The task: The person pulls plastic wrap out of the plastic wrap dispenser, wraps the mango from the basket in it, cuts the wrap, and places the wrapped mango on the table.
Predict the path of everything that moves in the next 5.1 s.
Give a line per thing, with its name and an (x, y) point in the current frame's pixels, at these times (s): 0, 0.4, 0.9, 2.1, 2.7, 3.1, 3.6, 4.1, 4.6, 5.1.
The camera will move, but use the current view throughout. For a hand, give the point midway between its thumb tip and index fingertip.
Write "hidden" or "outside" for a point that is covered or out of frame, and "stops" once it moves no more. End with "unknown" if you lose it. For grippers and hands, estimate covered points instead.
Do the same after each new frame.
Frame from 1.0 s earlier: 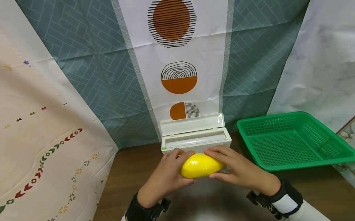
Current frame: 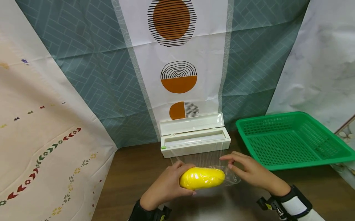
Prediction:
yellow mango: (202, 178) (202, 179) (201, 179) (203, 174) (200, 172) (201, 170) (200, 169) stops
clear plastic wrap sheet: (202, 166) (202, 166) (199, 162) (199, 160) stops
left hand: (195, 182) (196, 183) (196, 182) (199, 177) (197, 173) (198, 171) (197, 167) (188, 159) (196, 169) (194, 167)
right hand: (223, 163) (223, 157) (200, 183) (200, 175) (197, 172) (199, 170) (199, 170) (200, 168) (199, 167) (199, 165)

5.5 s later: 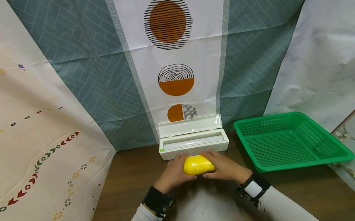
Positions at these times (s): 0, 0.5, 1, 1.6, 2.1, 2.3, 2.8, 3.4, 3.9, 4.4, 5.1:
yellow mango: (199, 165) (198, 163) (196, 160) (193, 157) (194, 159) (195, 159) (196, 157) (195, 150) (194, 142) (193, 136) (193, 131)
clear plastic wrap sheet: (197, 159) (197, 158) (196, 156) (193, 154) (194, 154) (195, 156) (196, 155) (195, 150) (194, 142) (193, 138) (193, 134)
left hand: (191, 166) (190, 166) (191, 160) (190, 157) (190, 159) (189, 159) (187, 158) (186, 151) (184, 142) (183, 136) (183, 132)
right hand: (200, 165) (203, 163) (200, 158) (195, 159) (199, 159) (199, 159) (200, 157) (201, 149) (199, 141) (199, 135) (199, 131)

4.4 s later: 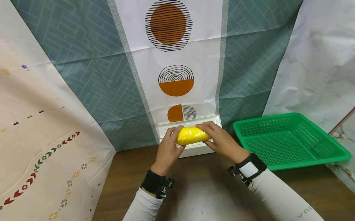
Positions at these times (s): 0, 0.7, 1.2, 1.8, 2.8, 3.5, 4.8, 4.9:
yellow mango: (193, 136) (193, 131) (192, 129) (195, 137) (200, 168) (202, 183) (198, 174) (198, 173)
clear plastic wrap sheet: (193, 138) (193, 134) (192, 132) (195, 137) (198, 160) (199, 169) (197, 166) (197, 166)
left hand: (182, 136) (182, 132) (181, 130) (184, 139) (188, 171) (191, 185) (189, 174) (188, 174)
right hand: (198, 135) (199, 130) (199, 127) (203, 137) (208, 168) (210, 181) (202, 175) (200, 175)

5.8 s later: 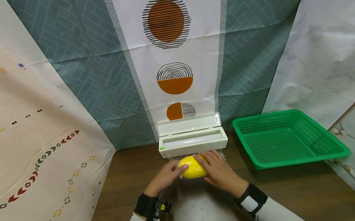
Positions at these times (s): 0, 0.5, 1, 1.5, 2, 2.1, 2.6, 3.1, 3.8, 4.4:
yellow mango: (195, 167) (195, 165) (195, 163) (195, 160) (194, 155) (195, 154) (194, 152) (193, 145) (191, 134) (192, 135)
clear plastic wrap sheet: (195, 163) (194, 162) (195, 161) (195, 158) (194, 154) (195, 153) (194, 152) (193, 146) (191, 136) (192, 136)
left hand: (185, 166) (177, 159) (188, 166) (187, 162) (186, 157) (186, 156) (185, 154) (183, 147) (180, 136) (180, 137)
right hand: (197, 168) (198, 166) (197, 163) (197, 160) (198, 155) (198, 154) (201, 151) (201, 145) (198, 133) (199, 135)

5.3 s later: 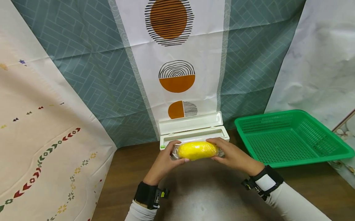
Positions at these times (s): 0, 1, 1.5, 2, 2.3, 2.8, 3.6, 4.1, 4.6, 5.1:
left hand: (184, 152) (184, 158) (185, 157) (185, 156) (184, 155) (174, 152) (159, 149) stops
right hand: (208, 151) (204, 154) (204, 153) (204, 153) (204, 153) (203, 153) (182, 149) (168, 148) (163, 147) (162, 147)

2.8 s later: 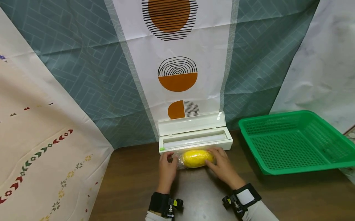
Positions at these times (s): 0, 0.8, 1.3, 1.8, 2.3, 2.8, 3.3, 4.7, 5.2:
left hand: (174, 155) (158, 151) (161, 149) stops
right hand: (205, 156) (182, 153) (168, 151) (162, 150) (162, 150) (159, 150) (160, 149) (164, 149) (164, 148)

